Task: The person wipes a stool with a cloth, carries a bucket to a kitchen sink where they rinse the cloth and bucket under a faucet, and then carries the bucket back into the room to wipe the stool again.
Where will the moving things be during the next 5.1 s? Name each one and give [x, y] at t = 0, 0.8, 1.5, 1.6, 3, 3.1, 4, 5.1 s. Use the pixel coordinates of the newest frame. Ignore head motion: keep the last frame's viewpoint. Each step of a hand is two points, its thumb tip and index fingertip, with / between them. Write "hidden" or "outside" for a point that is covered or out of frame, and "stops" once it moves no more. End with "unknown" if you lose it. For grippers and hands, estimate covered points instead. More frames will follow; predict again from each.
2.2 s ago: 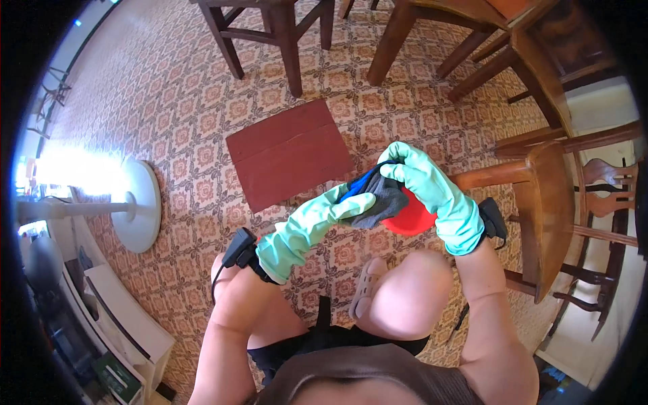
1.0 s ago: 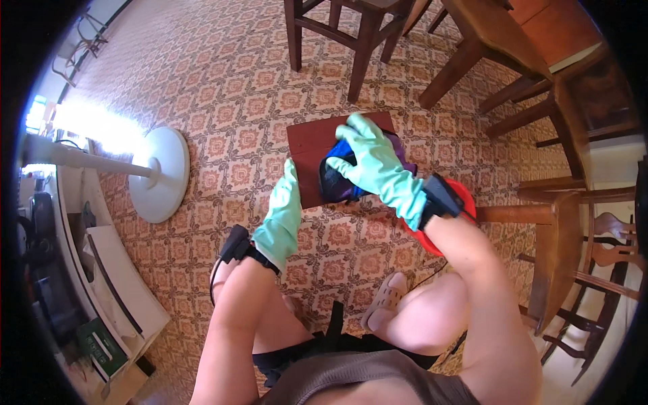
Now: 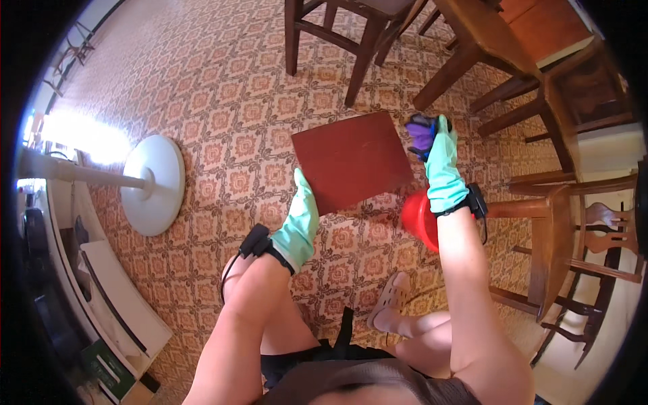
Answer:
small red wooden stool: [351, 162] [368, 158] [349, 168] [353, 168] [348, 152] [346, 151] [365, 144] [357, 155]
blue, purple and gray cloth: [423, 137] [408, 149] [388, 149] [382, 153] [383, 176] [361, 192] [352, 175] [454, 169]
left hand: [305, 164]/[327, 159] [328, 158]/[346, 160] [310, 168]/[332, 166] [308, 168]/[330, 165] [304, 149]/[322, 149] [304, 149]/[321, 148] [309, 157]/[339, 156] [316, 182]/[315, 162]
right hand: [448, 113]/[437, 115] [417, 151]/[415, 152] [358, 127]/[358, 119] [362, 128]/[363, 118] [388, 175]/[394, 167] [347, 196]/[349, 187] [352, 189]/[350, 174] [468, 154]/[463, 149]

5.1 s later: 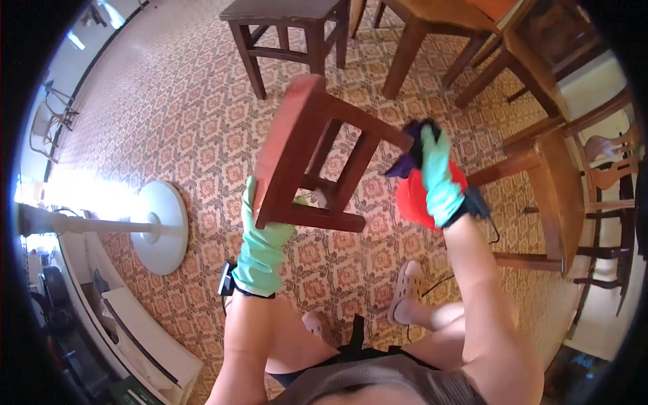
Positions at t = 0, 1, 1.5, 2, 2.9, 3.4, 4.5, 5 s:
small red wooden stool: [319, 162] [312, 167] [316, 184] [332, 206] [330, 206] [341, 209] [319, 184] [302, 187]
blue, purple and gray cloth: [413, 147] [352, 130] [349, 171] [300, 147] [306, 247] [375, 207] [387, 172] [301, 173]
left hand: [283, 195]/[278, 178] [336, 223]/[316, 200] [345, 244]/[321, 230] [346, 256]/[333, 235] [302, 192]/[301, 194] [316, 194]/[301, 186] [331, 215]/[311, 209] [283, 203]/[289, 200]
right hand: [422, 128]/[417, 125] [367, 111]/[359, 105] [357, 180]/[348, 170] [290, 160]/[290, 151] [321, 247]/[309, 241] [396, 208]/[391, 203] [394, 167]/[392, 165] [316, 168]/[310, 156]

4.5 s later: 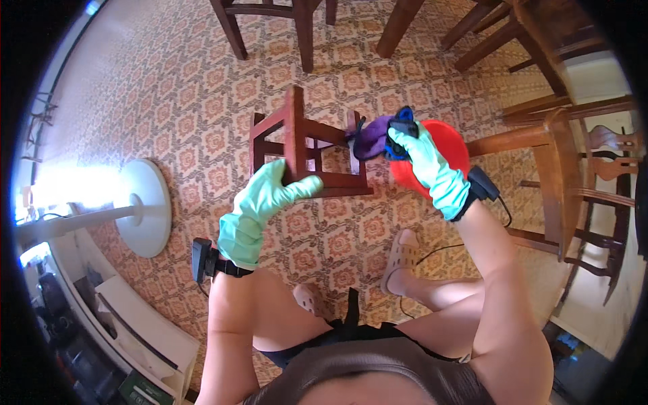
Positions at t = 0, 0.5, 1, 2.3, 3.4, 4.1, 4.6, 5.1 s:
small red wooden stool: [307, 150] [287, 153] [299, 148] [311, 155] [290, 174] [312, 163] [303, 159] [317, 166]
blue, purple and gray cloth: [385, 137] [286, 137] [338, 127] [369, 123] [320, 143] [344, 136] [347, 144] [303, 97]
left hand: [322, 186]/[298, 178] [266, 173]/[273, 168] [276, 165]/[283, 162] [258, 168]/[266, 166] [335, 215]/[330, 196] [315, 218]/[305, 177] [321, 205]/[311, 177] [334, 214]/[322, 174]
right hand: [393, 131]/[390, 129] [304, 130]/[297, 117] [338, 140]/[345, 134] [367, 120]/[351, 126] [332, 154]/[323, 143] [357, 131]/[353, 125] [364, 165]/[355, 148] [313, 98]/[317, 91]

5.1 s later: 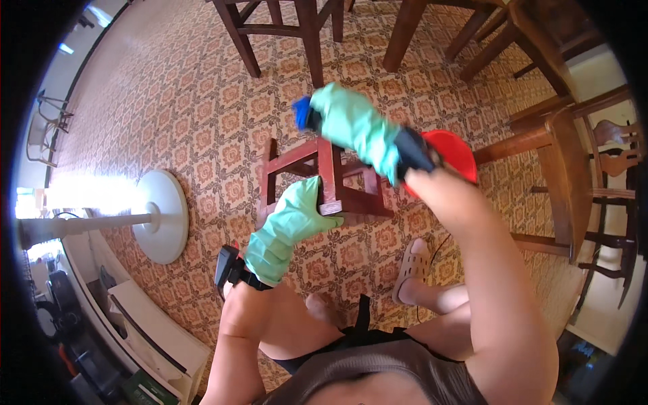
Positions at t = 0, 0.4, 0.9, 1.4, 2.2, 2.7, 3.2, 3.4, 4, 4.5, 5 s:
small red wooden stool: [322, 177] [314, 181] [323, 176] [310, 189] [310, 182] [313, 185] [314, 176] [313, 183] [313, 183] [323, 207] [325, 205]
blue, purple and gray cloth: [307, 113] [355, 96] [266, 159] [366, 162] [292, 182] [348, 164] [276, 182] [340, 203] [402, 199] [393, 196] [320, 172]
left hand: [340, 222]/[328, 185] [240, 166]/[272, 153] [266, 153]/[267, 135] [243, 161]/[272, 154] [239, 166]/[276, 159] [245, 165]/[274, 158] [230, 181]/[258, 170] [237, 173]/[265, 164] [210, 170]/[210, 173] [265, 195]/[270, 208] [264, 178]/[264, 168]
right hand: [315, 114]/[320, 108] [356, 94]/[341, 92] [287, 156]/[292, 130] [360, 165]/[366, 160] [302, 204]/[289, 199] [343, 171]/[339, 163] [267, 209]/[264, 206] [345, 214]/[342, 214] [396, 183]/[389, 181] [382, 171]/[385, 182] [290, 196]/[281, 184]

